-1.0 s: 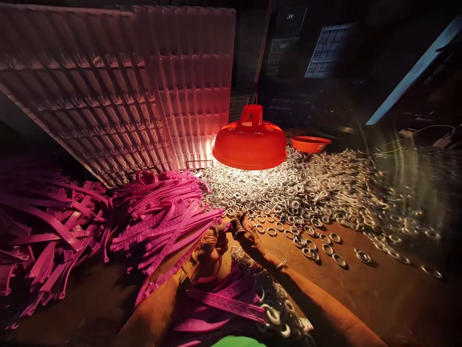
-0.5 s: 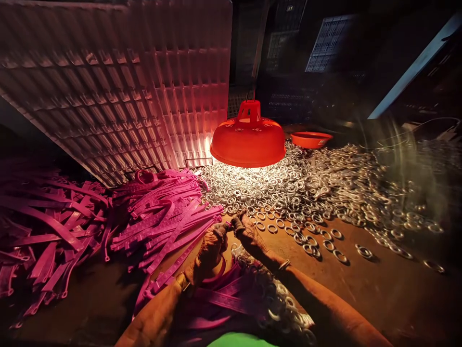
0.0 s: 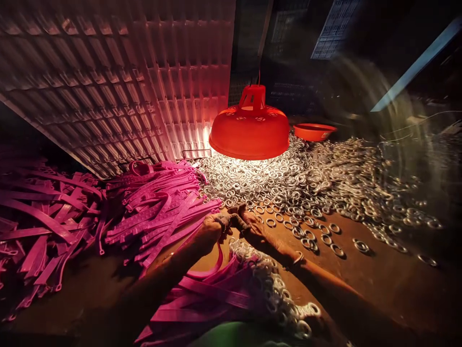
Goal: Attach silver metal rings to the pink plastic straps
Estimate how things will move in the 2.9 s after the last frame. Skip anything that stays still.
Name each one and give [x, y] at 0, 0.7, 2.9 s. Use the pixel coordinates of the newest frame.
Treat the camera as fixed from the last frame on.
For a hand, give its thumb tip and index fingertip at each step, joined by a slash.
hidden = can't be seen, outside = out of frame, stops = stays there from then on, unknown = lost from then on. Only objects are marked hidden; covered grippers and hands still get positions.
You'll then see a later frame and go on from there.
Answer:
pink plastic strap: [219, 258] [181, 292] hidden
silver metal ring: [232, 218] [251, 297] hidden
left hand: [234, 220]/[230, 225] [260, 310]/[250, 329] [211, 222]/[212, 220]
right hand: [232, 220]/[232, 222] [254, 322]/[245, 301] [302, 225]/[298, 217]

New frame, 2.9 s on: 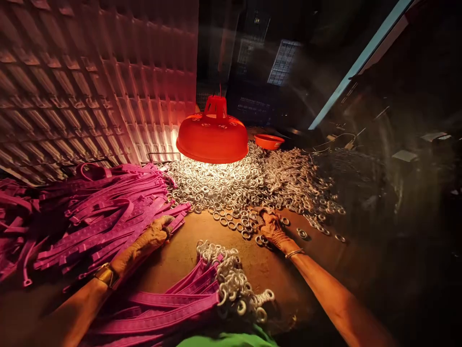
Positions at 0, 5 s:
right hand: [261, 221]/[258, 215] [198, 209]/[199, 212]

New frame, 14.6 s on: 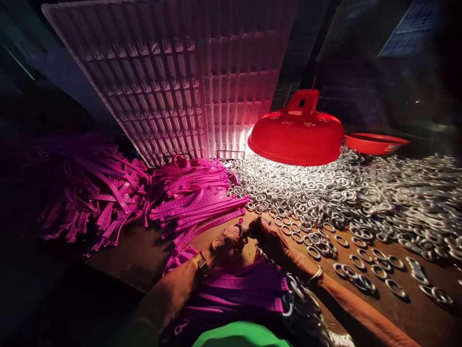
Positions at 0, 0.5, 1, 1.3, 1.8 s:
pink plastic strap: [186, 254] [201, 250] [225, 260] [225, 262] [232, 288]
silver metal ring: [249, 230] [258, 213] [258, 219] [257, 221] [269, 268]
left hand: [246, 233]/[250, 238] [243, 221]/[241, 224] unknown
right hand: [258, 236]/[254, 232] [258, 216]/[256, 214] [258, 223]/[259, 225] [256, 222]/[258, 225] [267, 293]/[263, 275]

